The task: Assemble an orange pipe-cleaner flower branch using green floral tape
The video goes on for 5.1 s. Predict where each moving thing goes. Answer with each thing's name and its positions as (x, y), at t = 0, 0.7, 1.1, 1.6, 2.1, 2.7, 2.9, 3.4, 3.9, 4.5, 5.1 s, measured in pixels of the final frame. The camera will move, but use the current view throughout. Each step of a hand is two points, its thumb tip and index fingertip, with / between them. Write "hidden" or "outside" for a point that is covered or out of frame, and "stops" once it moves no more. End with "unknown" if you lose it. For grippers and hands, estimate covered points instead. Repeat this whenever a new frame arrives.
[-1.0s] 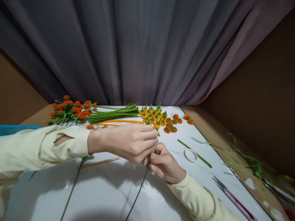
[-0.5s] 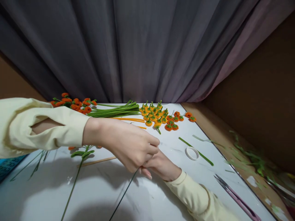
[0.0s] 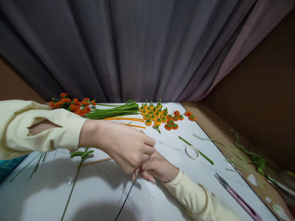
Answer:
thin dark green wire stem: (129, 193) (134, 195) (136, 194) (133, 190) (135, 191) (132, 189) (131, 190) (132, 190) (133, 191) (133, 192) (129, 191)
left hand: (140, 165)/(130, 160) (138, 169)/(132, 165) (141, 170)/(134, 168) (138, 161)/(133, 162) (141, 167)/(138, 168) (135, 163)/(129, 164) (132, 166)/(122, 170) (136, 164)/(138, 163) (133, 167)/(131, 170) (132, 170)/(132, 170) (132, 151)/(145, 143)
right hand: (139, 167)/(136, 173) (138, 174)/(135, 174) (139, 172)/(137, 177) (138, 167)/(136, 172) (138, 170)/(135, 175) (134, 166)/(133, 171) (134, 168)/(134, 171) (137, 170)/(134, 175) (135, 174)/(135, 176) (134, 175)/(136, 178) (135, 166)/(133, 173)

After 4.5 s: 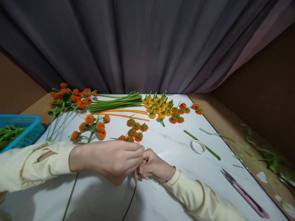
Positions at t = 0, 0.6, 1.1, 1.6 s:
left hand: (135, 165)/(135, 164) (135, 145)/(149, 137) (141, 156)/(129, 156) (139, 157)/(125, 159)
right hand: (136, 171)/(138, 172) (138, 161)/(136, 167) (136, 162)/(139, 166) (139, 162)/(139, 169)

